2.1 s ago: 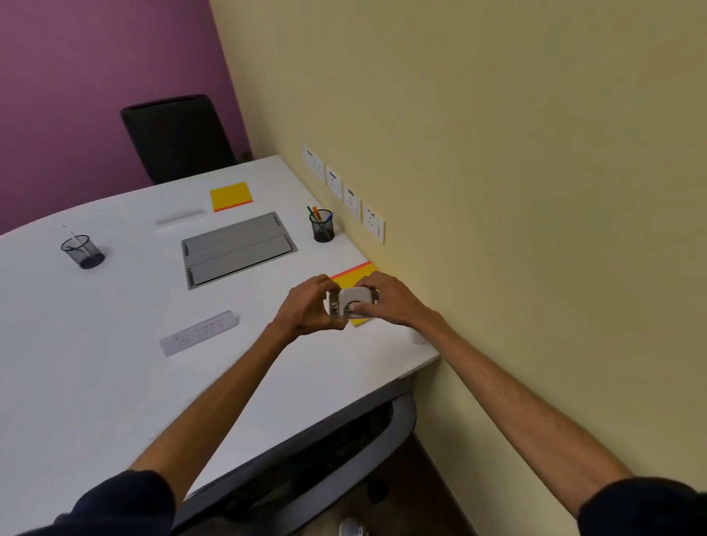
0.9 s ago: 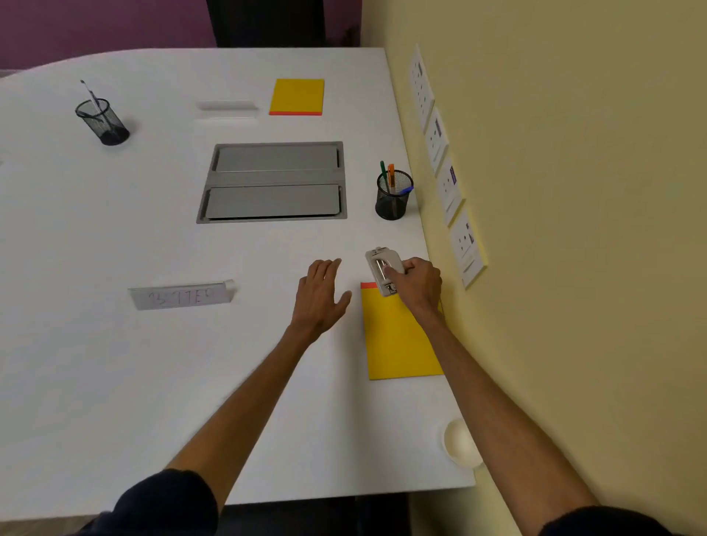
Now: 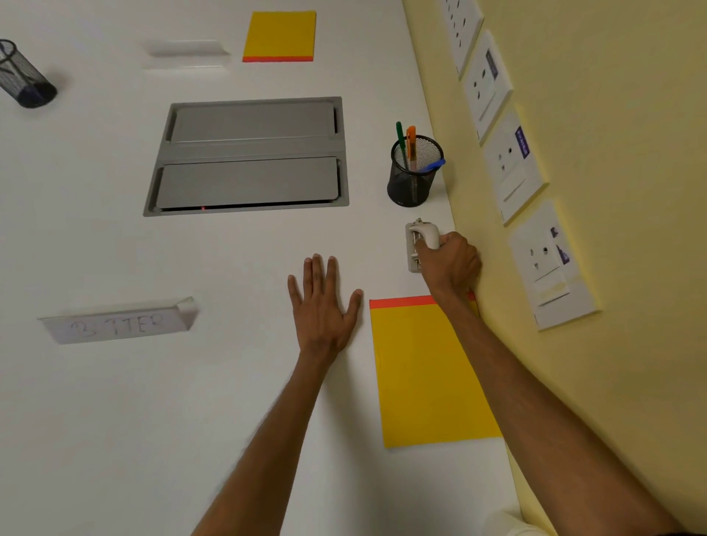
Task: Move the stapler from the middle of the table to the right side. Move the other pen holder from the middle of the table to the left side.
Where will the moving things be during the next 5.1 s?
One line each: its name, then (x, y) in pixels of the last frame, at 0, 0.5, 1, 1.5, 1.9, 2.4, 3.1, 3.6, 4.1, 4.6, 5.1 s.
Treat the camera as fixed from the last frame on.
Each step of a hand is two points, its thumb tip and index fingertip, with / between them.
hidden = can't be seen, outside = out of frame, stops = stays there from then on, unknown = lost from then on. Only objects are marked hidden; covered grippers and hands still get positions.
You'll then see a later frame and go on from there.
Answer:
small grey stapler: (422, 242) (422, 241) (423, 247) (420, 258) (420, 258) (420, 258) hidden hidden hidden hidden hidden
left hand: (356, 290)/(328, 258) (357, 290)/(328, 258) (339, 324)/(322, 292) (263, 405)/(244, 360) outside/(34, 481) outside unknown
right hand: (415, 238)/(437, 243) (414, 235)/(436, 237) (402, 260)/(436, 251) (335, 354)/(355, 331) (213, 479)/(255, 420) outside unknown

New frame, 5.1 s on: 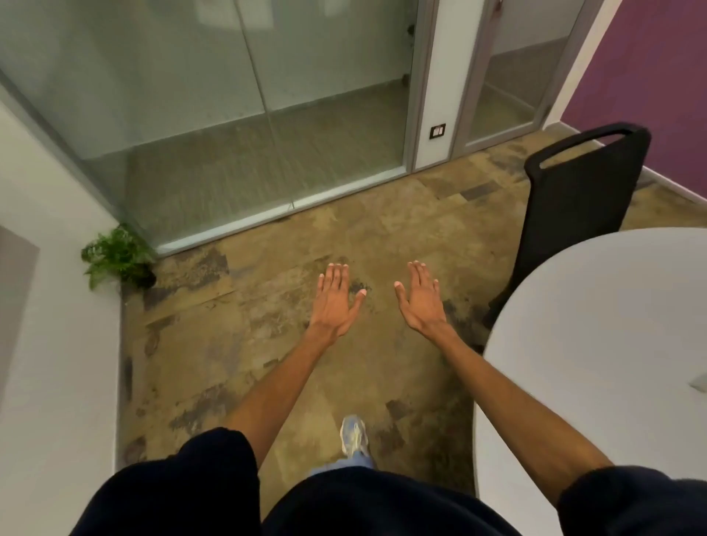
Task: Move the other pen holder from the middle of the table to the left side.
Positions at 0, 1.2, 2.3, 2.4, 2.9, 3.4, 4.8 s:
left hand: (361, 288)/(341, 265) (433, 116)/(424, 102) (585, 89)/(588, 80) (602, 89)/(606, 80) (688, 86)/(695, 78) outside outside
right hand: (400, 283)/(413, 264) (465, 105)/(478, 102) (614, 90)/(624, 96) (632, 91)/(643, 96) outside outside outside

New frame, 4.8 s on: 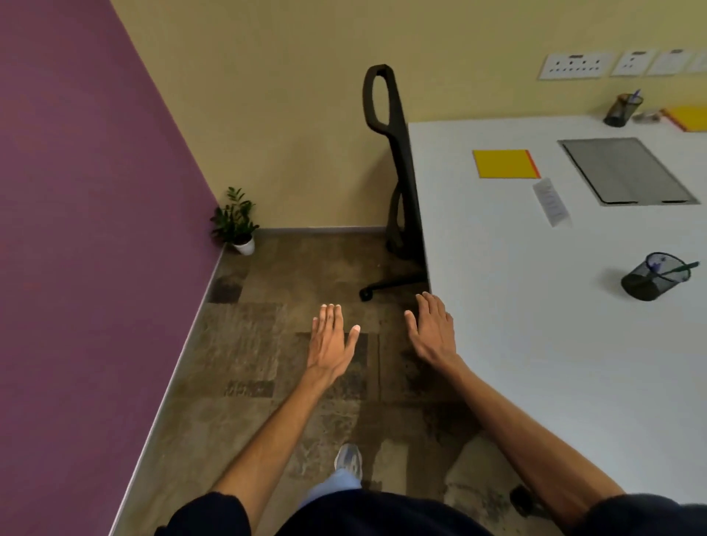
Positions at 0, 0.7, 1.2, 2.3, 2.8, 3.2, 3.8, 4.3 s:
black mesh pen holder with green and blue pens: (654, 277) (654, 277) (654, 277) (650, 273) (633, 260) (607, 252) (533, 206) (496, 130)
left hand: (355, 325)/(335, 305) (471, 260)/(462, 244) (547, 257)/(541, 246) (625, 256)/(645, 251) (624, 256)/(643, 240) (597, 249)/(622, 228) (529, 214)/(537, 185) (495, 138)/(492, 119)
right hand: (410, 311)/(421, 295) (525, 271)/(541, 267) (602, 292)/(627, 294) (635, 262)/(692, 269) (615, 245)/(664, 250) (587, 241)/(635, 242) (520, 197)/(554, 187) (489, 119)/(515, 98)

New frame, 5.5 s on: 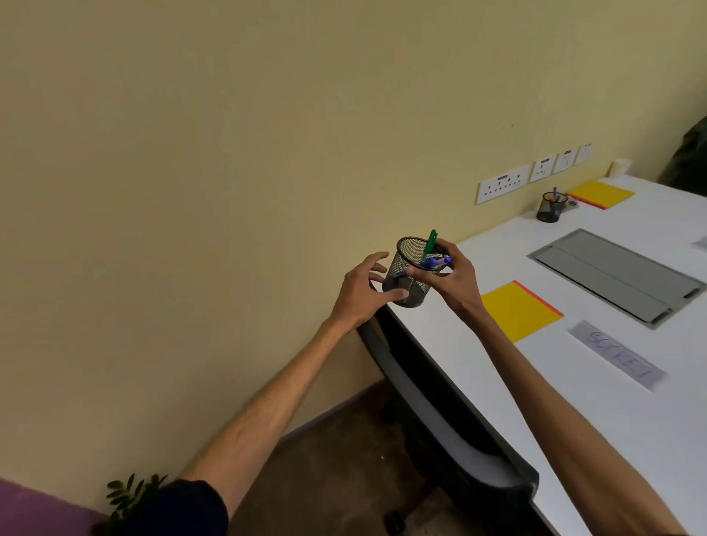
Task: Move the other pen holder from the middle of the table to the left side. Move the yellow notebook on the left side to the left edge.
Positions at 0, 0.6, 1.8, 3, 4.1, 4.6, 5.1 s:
black mesh pen holder with green and blue pens: (412, 272) (444, 229) (450, 229) (512, 231) (510, 224) stops
left hand: (410, 293)/(388, 254) (437, 245)/(434, 217) (437, 240)/(444, 226) (481, 254)/(483, 243) (480, 257)/(483, 245) (472, 275)/(480, 268) (484, 298)/(487, 290)
right hand: (408, 270)/(428, 244) (436, 223)/(461, 208) (435, 231)/(471, 217) (501, 232)/(531, 228) (516, 251)/(528, 254) (509, 312)/(542, 324) (507, 312)/(536, 330)

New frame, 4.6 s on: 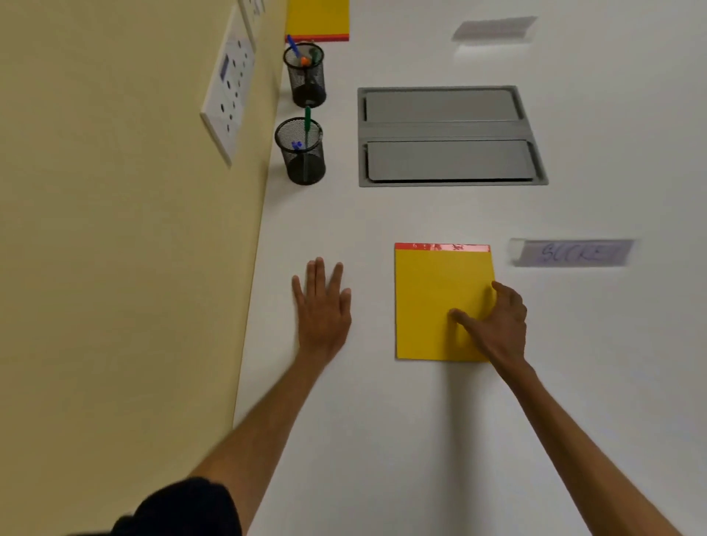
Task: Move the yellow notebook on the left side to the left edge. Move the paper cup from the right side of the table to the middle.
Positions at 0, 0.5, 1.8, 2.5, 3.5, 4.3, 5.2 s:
yellow notebook with red binding: (444, 301) (440, 304) (314, 281) (305, 291) (313, 301) stops
left hand: (344, 291)/(337, 265) (409, 322)/(389, 297) (308, 323)/(260, 282) (308, 309)/(297, 282) (301, 301)/(293, 277) (284, 278)/(257, 229) outside
right hand: (453, 310)/(494, 287) (449, 312)/(494, 301) (333, 304)/(361, 270) (319, 319)/(353, 273) (343, 310)/(357, 271) (410, 236)/(435, 181) unknown

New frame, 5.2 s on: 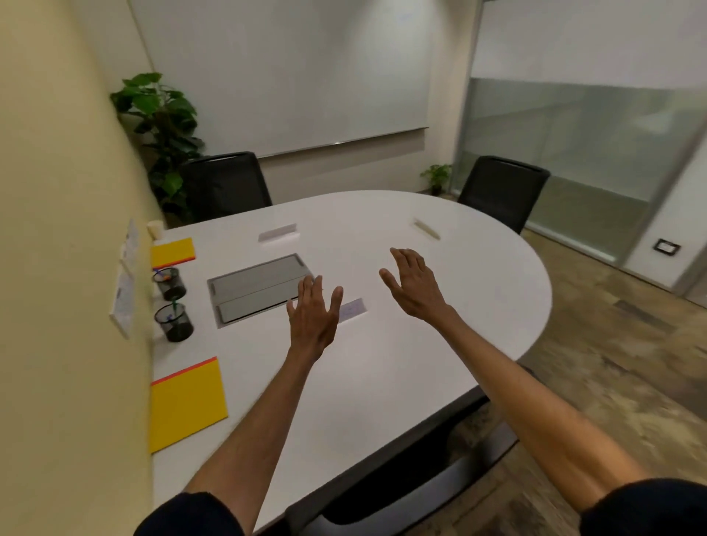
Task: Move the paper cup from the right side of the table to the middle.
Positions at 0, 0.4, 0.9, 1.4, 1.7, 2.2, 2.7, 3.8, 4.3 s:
left hand: (336, 290)/(318, 279) (405, 291)/(391, 278) (543, 312)/(530, 304) (677, 335)/(664, 306) outside outside/(696, 253) (677, 237)/(656, 225) (628, 178)/(607, 173) (598, 158)/(581, 157)
right hand: (385, 271)/(395, 250) (459, 289)/(475, 269) (603, 327)/(634, 310) outside outside outside outside (645, 175)/(648, 170) (607, 156)/(607, 152)

